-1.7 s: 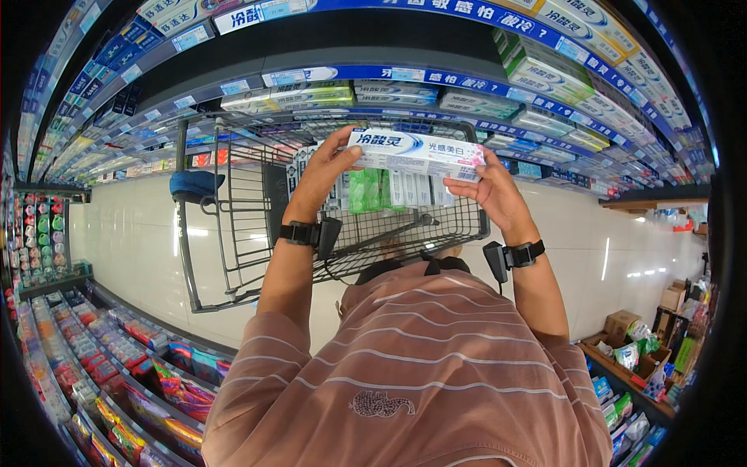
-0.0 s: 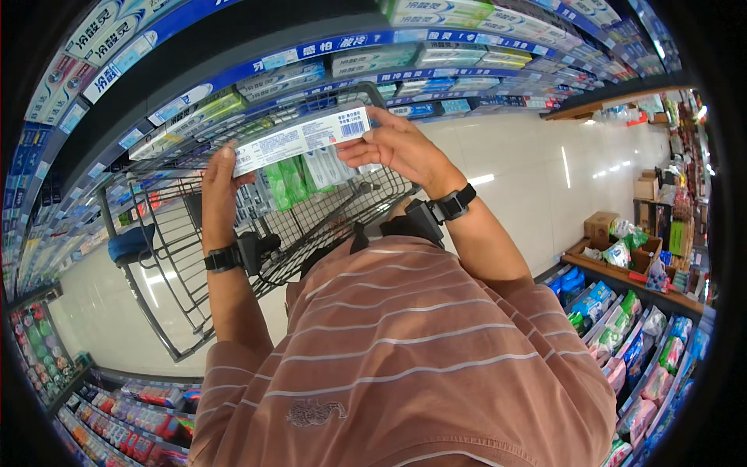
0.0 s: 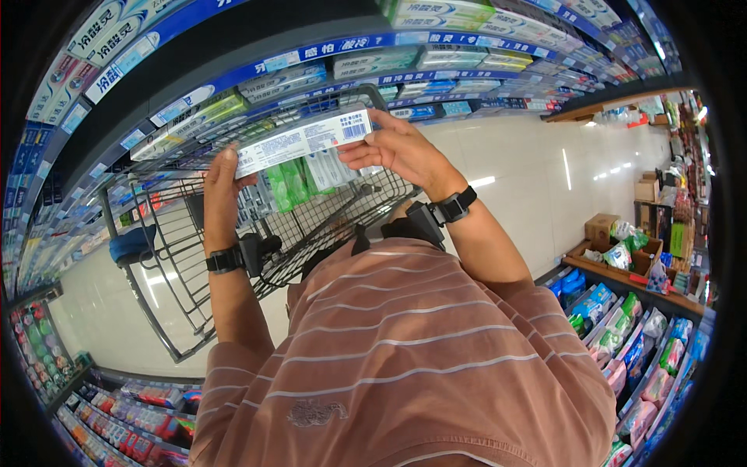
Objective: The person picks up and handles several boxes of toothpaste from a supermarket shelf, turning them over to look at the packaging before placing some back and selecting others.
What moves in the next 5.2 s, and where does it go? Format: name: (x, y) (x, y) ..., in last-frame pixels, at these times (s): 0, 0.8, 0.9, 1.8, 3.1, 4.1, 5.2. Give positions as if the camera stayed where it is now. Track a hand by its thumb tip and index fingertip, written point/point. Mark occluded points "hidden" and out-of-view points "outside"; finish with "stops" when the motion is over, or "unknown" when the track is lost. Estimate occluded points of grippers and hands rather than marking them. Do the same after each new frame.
white and pink toothpaste box: (303, 142) (307, 141) (310, 140) (315, 141) (325, 145) (312, 200) (243, 212)
left hand: (228, 149)/(242, 141) (236, 149)/(251, 145) (238, 147)/(253, 146) (244, 145)/(258, 144) (257, 148)/(272, 157) (252, 228)/(268, 231) (191, 234)/(211, 234)
right hand: (369, 131)/(351, 113) (373, 133)/(356, 117) (374, 133)/(357, 119) (377, 134)/(363, 122) (385, 141)/(371, 129) (365, 165)/(347, 163) (296, 186)/(286, 174)

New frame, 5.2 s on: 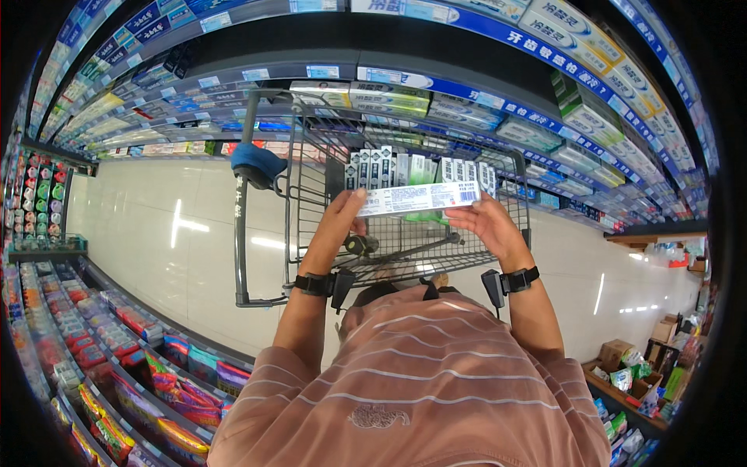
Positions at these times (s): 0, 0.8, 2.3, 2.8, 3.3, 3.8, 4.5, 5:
white and pink toothpaste box: (418, 197) (407, 193) (407, 196) (414, 233) (425, 242) (452, 243) (482, 242) (514, 217)
left hand: (360, 189)/(367, 200) (350, 185)/(360, 196) (352, 186)/(360, 200) (367, 214)/(368, 225) (381, 219)/(380, 232) (409, 219)/(406, 227) (447, 228)/(443, 215) (477, 206)/(472, 187)
right hand: (475, 200)/(461, 188) (463, 192)/(450, 184) (466, 195)/(451, 188) (465, 239)/(451, 228) (472, 249)/(458, 238) (497, 247)/(483, 231) (525, 244)/(512, 229) (551, 234)/(543, 213)

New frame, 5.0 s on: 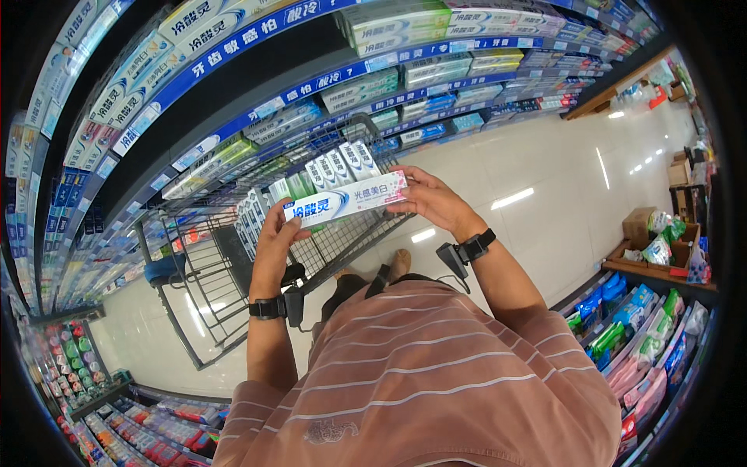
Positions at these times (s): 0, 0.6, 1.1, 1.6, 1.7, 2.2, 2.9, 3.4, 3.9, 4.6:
white and pink toothpaste box: (347, 198) (343, 167) (329, 166) (314, 132) (313, 127) (335, 135) (322, 149) (321, 154) stops
left hand: (295, 217)/(291, 198) (301, 186)/(298, 161) (295, 181)/(291, 158) (282, 157)/(276, 142) (280, 150)/(275, 135) (295, 143)/(293, 134) (260, 147)/(286, 162) (255, 150)/(283, 167) (252, 151)/(280, 169) (255, 153)/(280, 173)
right hand: (404, 187)/(390, 167) (403, 159)/(394, 136) (381, 154)/(378, 134) (369, 117)/(364, 104) (370, 113)/(364, 100) (389, 116)/(387, 118) (379, 121)/(368, 122) (380, 125)/(372, 128) (378, 126)/(370, 132) (377, 129)/(369, 136)

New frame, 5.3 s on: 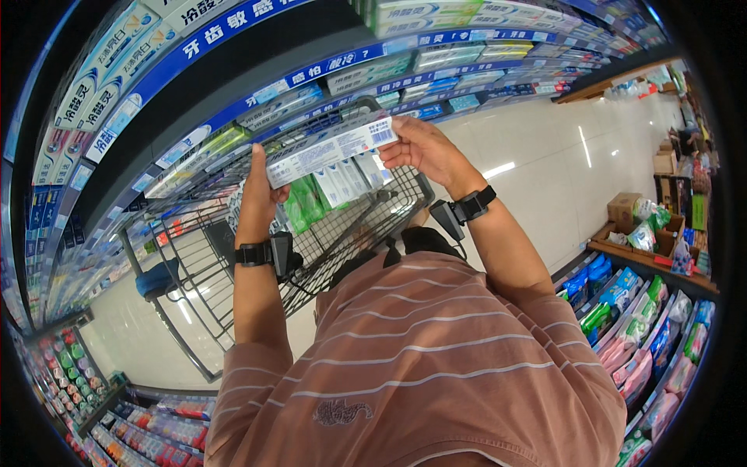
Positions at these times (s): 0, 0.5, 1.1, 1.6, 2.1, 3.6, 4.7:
white and pink toothpaste box: (330, 148) (338, 134) (351, 133) (392, 120) (453, 99) (434, 108) (430, 121)
left hand: (255, 142)/(283, 163) (263, 131)/(290, 145) (277, 123)/(302, 142) (321, 124)/(340, 128) (407, 99)/(407, 109) (412, 123)/(406, 131) (405, 142)/(397, 144)
right hand: (396, 118)/(385, 125) (409, 107)/(390, 105) (420, 117)/(404, 103) (452, 104)/(430, 92) (499, 87)/(473, 82) (472, 35)/(459, 45) (469, 32)/(458, 43)

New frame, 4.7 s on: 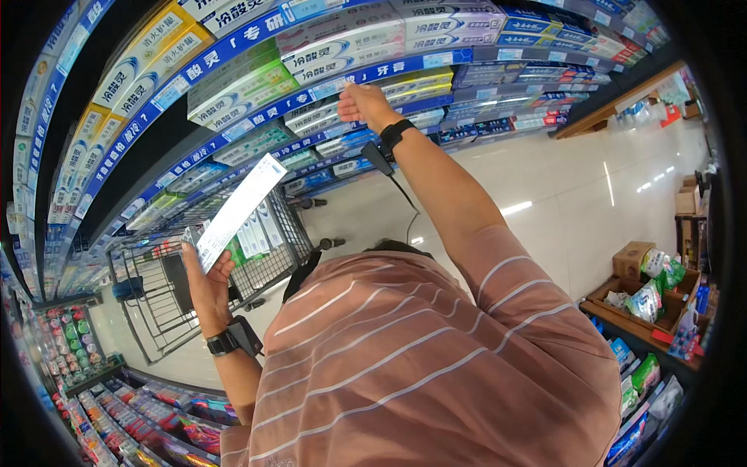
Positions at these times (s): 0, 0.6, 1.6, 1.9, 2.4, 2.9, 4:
white and pink toothpaste box: (240, 209) (254, 209) (293, 184) (285, 179) (298, 169) (328, 161) (310, 183)
left hand: (183, 243)/(206, 234) (196, 238)/(218, 234) (233, 197)/(241, 178) (228, 199)/(234, 186) (247, 200)/(240, 179) (271, 184)/(267, 163) (268, 196)/(263, 175)
right hand: (346, 79)/(340, 94) (347, 89)/(345, 106) (346, 152)/(329, 144) (340, 156)/(326, 144) (357, 142)/(343, 127) (384, 151)/(373, 134) (355, 147)/(351, 151)

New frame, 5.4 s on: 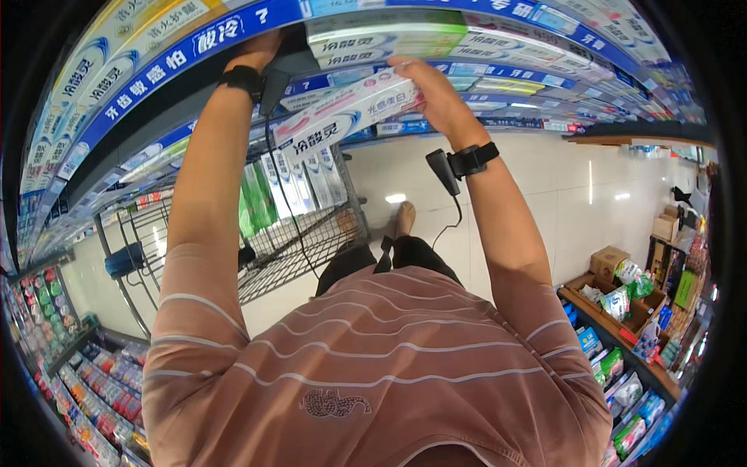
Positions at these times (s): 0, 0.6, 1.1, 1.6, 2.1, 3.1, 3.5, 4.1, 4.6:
white and pink toothpaste box: (347, 112) (345, 120) (351, 132) (317, 136) (278, 104) (243, 75) (216, 96) (216, 96) (239, 76)
left hand: (289, 17)/outside (275, 11)/outside (250, 65)/(257, 54) (251, 162)/(240, 126) (236, 138)/(222, 109) (200, 105)/(183, 91) (282, 202)/(273, 202) (294, 204)/(282, 202) (188, 100)/(165, 79)
right hand: (403, 66)/(387, 62) (395, 72)/(383, 68) (402, 89)/(388, 95) (372, 101)/(359, 101) (343, 77)/(321, 86) (375, 142)/(359, 151) (368, 162)/(360, 172) (359, 169)/(352, 180) (357, 171)/(350, 177)

